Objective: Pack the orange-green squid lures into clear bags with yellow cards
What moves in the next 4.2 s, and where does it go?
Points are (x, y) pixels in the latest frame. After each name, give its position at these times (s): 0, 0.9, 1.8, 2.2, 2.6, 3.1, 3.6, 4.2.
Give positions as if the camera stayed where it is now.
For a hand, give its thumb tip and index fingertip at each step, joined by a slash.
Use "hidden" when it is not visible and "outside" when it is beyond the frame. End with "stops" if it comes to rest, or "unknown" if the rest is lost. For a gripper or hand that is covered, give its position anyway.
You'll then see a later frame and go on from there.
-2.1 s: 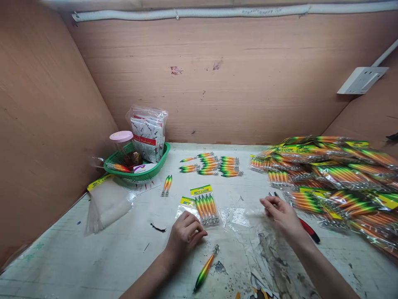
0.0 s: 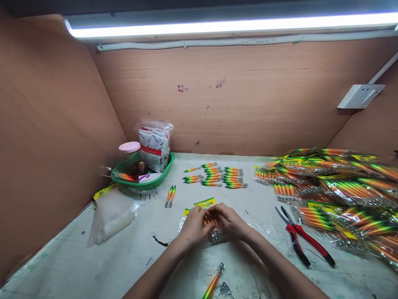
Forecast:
clear lure bag with yellow card: (210, 220) (209, 220) (212, 224) (213, 218) (213, 216) (212, 216) (216, 211) (226, 213)
left hand: (210, 225)/(209, 221) (213, 238)/(215, 246) (199, 245)/(202, 253) (203, 237)/(203, 241) (208, 233)/(206, 230) (203, 221)/(204, 227) (213, 215)/(206, 217) (227, 219)/(220, 214)
right hand: (213, 214)/(206, 214) (213, 223)/(204, 217) (232, 249)/(236, 261) (229, 234)/(229, 239) (228, 224)/(229, 231) (224, 221)/(225, 225) (227, 223)/(231, 225) (236, 219)/(235, 229)

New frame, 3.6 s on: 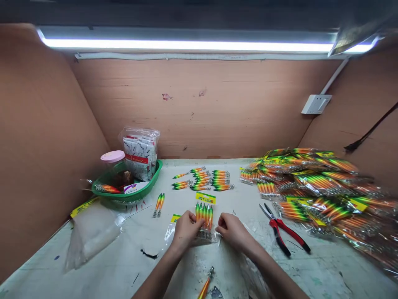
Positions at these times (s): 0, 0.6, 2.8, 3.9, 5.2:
clear lure bag with yellow card: hidden hidden (57, 229) (187, 221) (179, 222)
orange-green squid lure: (205, 287) (205, 287) (205, 287) (208, 255) (175, 225)
left hand: (202, 220)/(195, 223) (214, 222)/(208, 218) (76, 235)/(67, 237) (190, 217)/(188, 223) (176, 213)/(189, 209)
right hand: (216, 226)/(220, 228) (222, 221)/(222, 231) (218, 278)/(216, 283) (223, 281)/(220, 279) (190, 235)/(183, 228)

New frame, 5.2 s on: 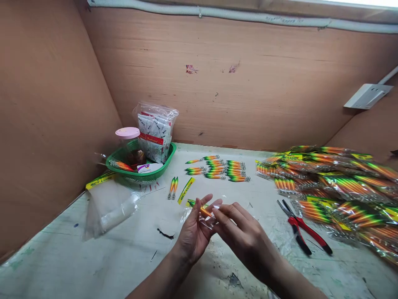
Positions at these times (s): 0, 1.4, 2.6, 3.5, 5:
clear lure bag with yellow card: (200, 208) (179, 193) (160, 191) (182, 198) (179, 200)
orange-green squid lure: (204, 211) (175, 197) (157, 193) (177, 202) (175, 203)
orange-green squid lure: (175, 188) (212, 219) (162, 190) (182, 198) (180, 199)
orange-green squid lure: (172, 188) hidden hidden (214, 230) (183, 195)
left hand: (198, 198)/(210, 196) (174, 184)/(185, 179) (155, 182)/(163, 176) (181, 188)/(190, 186) (183, 190)/(187, 188)
right hand: (220, 223)/(210, 215) (237, 232)/(229, 229) (169, 197)/(168, 192) (238, 240)/(237, 235) (214, 181)/(215, 180)

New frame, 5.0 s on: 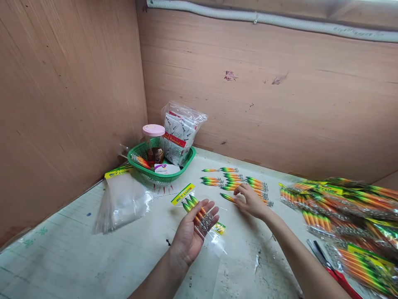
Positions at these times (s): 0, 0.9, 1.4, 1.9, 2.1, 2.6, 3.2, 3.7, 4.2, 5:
clear lure bag with yellow card: (195, 213) (197, 215) (198, 215) (201, 214) (201, 212) (196, 210) (195, 210) (196, 210) (198, 212) (207, 217)
orange-green squid lure: (192, 216) (193, 217) (194, 218) (197, 218) (197, 216) (193, 215) (192, 214) (193, 214) (195, 216) (202, 220)
orange-green squid lure: (197, 212) (198, 214) (198, 214) (201, 215) (201, 213) (197, 211) (195, 210) (196, 211) (198, 212) (206, 217)
orange-green squid lure: (201, 208) (202, 211) (203, 211) (205, 212) (205, 211) (201, 208) (199, 207) (200, 208) (202, 209) (210, 215)
orange-green squid lure: (232, 199) (244, 236) (257, 223) (214, 214) (210, 207) (203, 204) (201, 203) (203, 204) (205, 206) (213, 211)
orange-green squid lure: hidden (234, 189) (234, 189) (234, 189) (234, 189) (229, 186) (229, 211) (228, 242) (230, 238) (232, 230)
left hand: (202, 203)/(206, 201) (203, 204)/(207, 203) (204, 205)/(207, 204) (207, 206)/(211, 204) (207, 206)/(212, 205) (205, 205)/(207, 203) (203, 205)/(206, 202) (205, 208)/(207, 204) (207, 209)/(210, 205) (215, 216)/(217, 212)
right hand: (233, 197)/(234, 196) (260, 248)/(251, 254) (275, 256)/(263, 249) (232, 232)/(223, 233) (230, 224)/(227, 230) (215, 183)/(215, 180) (223, 219)/(212, 217) (247, 254)/(239, 259) unknown

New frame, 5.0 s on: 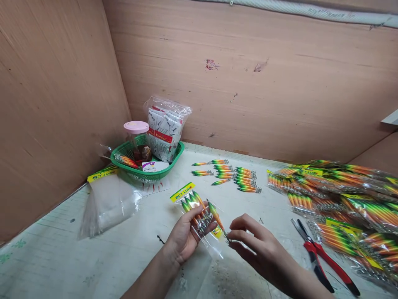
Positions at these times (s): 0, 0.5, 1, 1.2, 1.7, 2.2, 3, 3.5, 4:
clear lure bag with yellow card: (195, 210) (204, 212) (226, 234) (228, 232) (229, 236) (231, 238) (232, 240) (233, 240) (233, 248)
orange-green squid lure: (190, 213) (197, 218) hidden hidden hidden hidden (225, 246) (226, 245) (225, 250)
orange-green squid lure: (194, 210) (202, 216) hidden hidden hidden hidden (229, 244) (230, 244) (230, 251)
orange-green squid lure: (198, 208) (206, 213) hidden hidden hidden hidden (233, 243) (234, 244) (234, 250)
orange-green squid lure: (201, 203) (211, 211) hidden hidden hidden hidden (237, 242) (238, 244) (239, 251)
orange-green squid lure: (218, 219) (216, 209) hidden hidden hidden hidden (241, 241) (243, 243) (244, 252)
left hand: (203, 208)/(206, 204) (213, 215)/(218, 214) (237, 257)/(227, 220) (239, 276)/(247, 241) (237, 268)/(245, 236) (238, 269)/(235, 233) (227, 278)/(211, 249) (220, 279)/(234, 273) (217, 274)/(221, 285)
right hand: (236, 240)/(229, 241) (232, 226)/(233, 227) (252, 258)/(249, 269) (255, 259)/(250, 267) (249, 259)/(240, 256) (254, 263)/(248, 260) (248, 284)/(252, 290) (284, 277)/(268, 265) (257, 276)/(254, 284)

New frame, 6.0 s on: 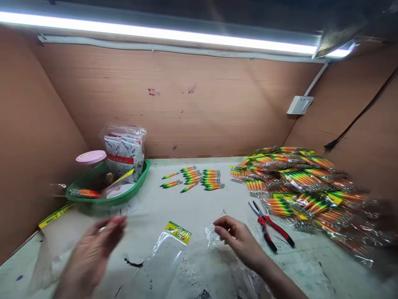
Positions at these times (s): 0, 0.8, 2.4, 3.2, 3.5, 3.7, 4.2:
clear lure bag with yellow card: (121, 199) (166, 217) (170, 225) (176, 219) (175, 228) (173, 228) (171, 227)
orange-green squid lure: (214, 188) (212, 189) (189, 247) (176, 217) (176, 232) (171, 232) (168, 230)
left hand: (123, 219)/(115, 223) (175, 219)/(172, 216) (172, 216)/(171, 220) (174, 217)/(184, 210) (168, 216)/(179, 210) (169, 216)/(178, 211) (174, 218)/(182, 214)
right hand: (216, 227)/(216, 227) (215, 191)/(214, 186) (206, 265)/(193, 269) (194, 226)/(180, 216) (191, 224)/(184, 229) (189, 227)/(179, 234) (183, 233)/(183, 237)

